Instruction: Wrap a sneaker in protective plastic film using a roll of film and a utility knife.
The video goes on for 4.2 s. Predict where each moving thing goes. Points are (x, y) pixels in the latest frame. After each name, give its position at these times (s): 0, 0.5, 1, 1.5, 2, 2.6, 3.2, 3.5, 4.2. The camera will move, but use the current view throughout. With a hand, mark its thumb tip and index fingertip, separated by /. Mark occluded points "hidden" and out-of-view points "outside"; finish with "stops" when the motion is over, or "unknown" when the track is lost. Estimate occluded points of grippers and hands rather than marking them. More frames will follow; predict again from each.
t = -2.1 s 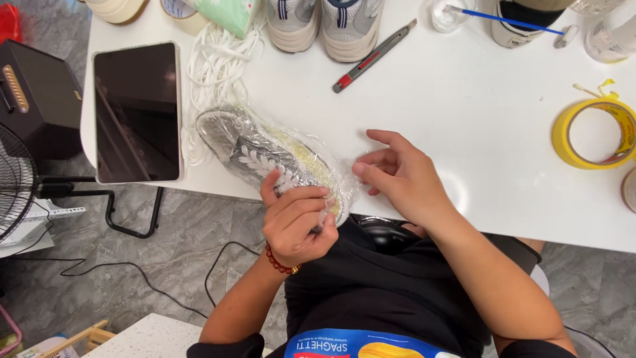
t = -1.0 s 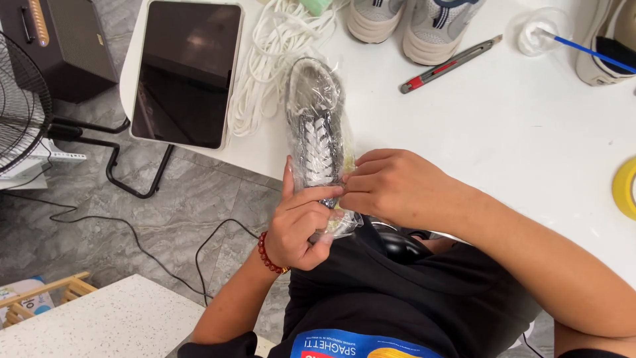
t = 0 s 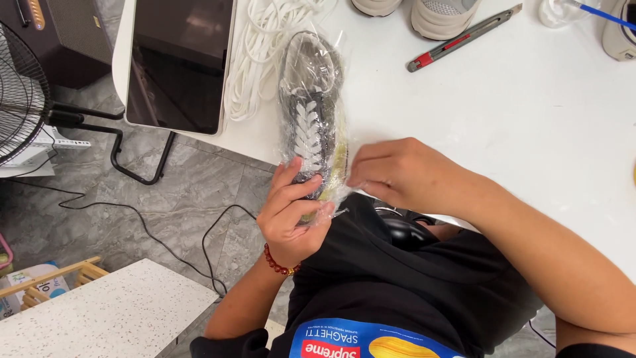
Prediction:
plastic-wrapped black sneaker with white laces: (313, 127) (316, 128) (316, 126) (318, 137) (317, 137) (318, 137) (314, 133) (369, 181) (415, 224)
left hand: (329, 203)/(322, 205) (329, 202)/(318, 210) (320, 190)/(306, 200) (326, 194)/(302, 190) (331, 196)/(309, 171) (322, 196)/(285, 143) (314, 162)/(283, 105) (339, 197)/(334, 136) (371, 238)/(386, 183)
right hand: (360, 196)/(348, 180) (341, 183)/(337, 175) (326, 174)/(334, 166) (333, 195)/(329, 180) (313, 205)/(324, 181) (314, 222)/(315, 192) (368, 205)/(373, 186) (407, 233)/(404, 223) (423, 263)/(426, 253)

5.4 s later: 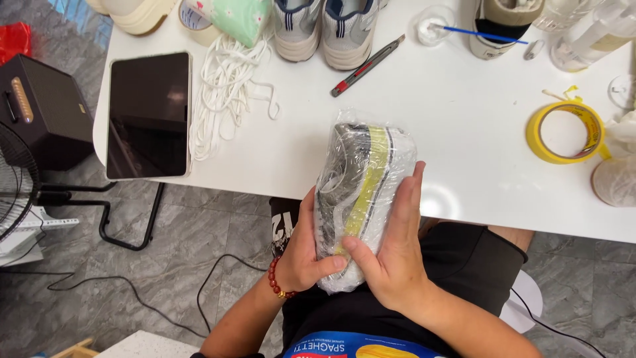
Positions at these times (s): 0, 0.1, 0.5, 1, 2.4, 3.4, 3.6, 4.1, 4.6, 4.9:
plastic-wrapped black sneaker with white laces: (360, 199) (359, 196) (359, 189) (355, 194) (358, 163) (359, 169) (352, 171) (356, 168) (360, 174) (360, 172)
left hand: (344, 261)/(323, 181) (342, 259)/(321, 179) (358, 276)/(318, 176) (341, 246)/(315, 164) (372, 195)/(378, 126) (400, 202)/(401, 131) (423, 188)/(423, 124) (432, 178)/(435, 141) (422, 175)/(435, 143) (428, 179)/(427, 158)
right hand: (350, 236)/(413, 174) (350, 234)/(408, 176) (347, 242)/(386, 191) (382, 221)/(460, 127) (448, 176)/(448, 169) (425, 177)/(424, 137) (422, 179)/(420, 152) (424, 176)/(420, 163) (430, 182)/(431, 160) (438, 185)/(452, 149)

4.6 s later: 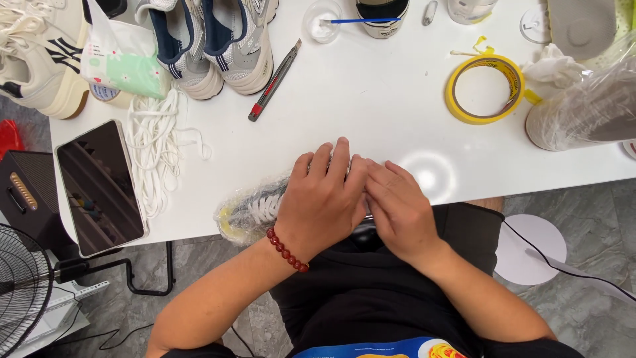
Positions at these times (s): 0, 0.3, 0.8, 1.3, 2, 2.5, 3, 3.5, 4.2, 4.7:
plastic-wrapped black sneaker with white laces: (294, 204) (293, 203) (288, 203) (298, 241) (264, 283) (251, 285) (228, 254) (272, 206) (312, 156) (311, 211)
left hand: (356, 188)/(357, 155) (364, 191)/(354, 172) (365, 188)/(349, 178) (296, 242)/(305, 220) (257, 300)/(270, 281) (268, 302)/(259, 280) (222, 230)/(218, 217) (276, 184)/(265, 173) (222, 217)/(210, 175) (272, 307)/(220, 233)
right hand: (370, 191)/(361, 171) (380, 192)/(379, 155) (392, 188)/(396, 145) (324, 271)/(339, 195) (299, 315)/(297, 272) (277, 315)/(280, 254) (253, 284)/(258, 182) (350, 181)/(317, 102) (360, 144)/(326, 121) (377, 180)/(335, 145)

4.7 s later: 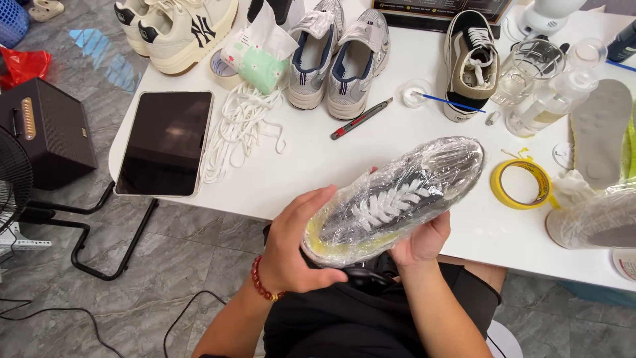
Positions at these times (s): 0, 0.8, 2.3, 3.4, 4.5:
plastic-wrapped black sneaker with white laces: (394, 204) (399, 269) (364, 215) (268, 192) (290, 170)
left hand: (344, 270)/(325, 190) (354, 257)/(350, 206) (359, 254)/(363, 180) (297, 181)/(276, 142) (406, 283)/(369, 219)
right hand: (448, 200)/(411, 165) (405, 296)/(435, 269) (394, 241)/(403, 219) (418, 194)/(432, 167) (447, 221)/(399, 184)

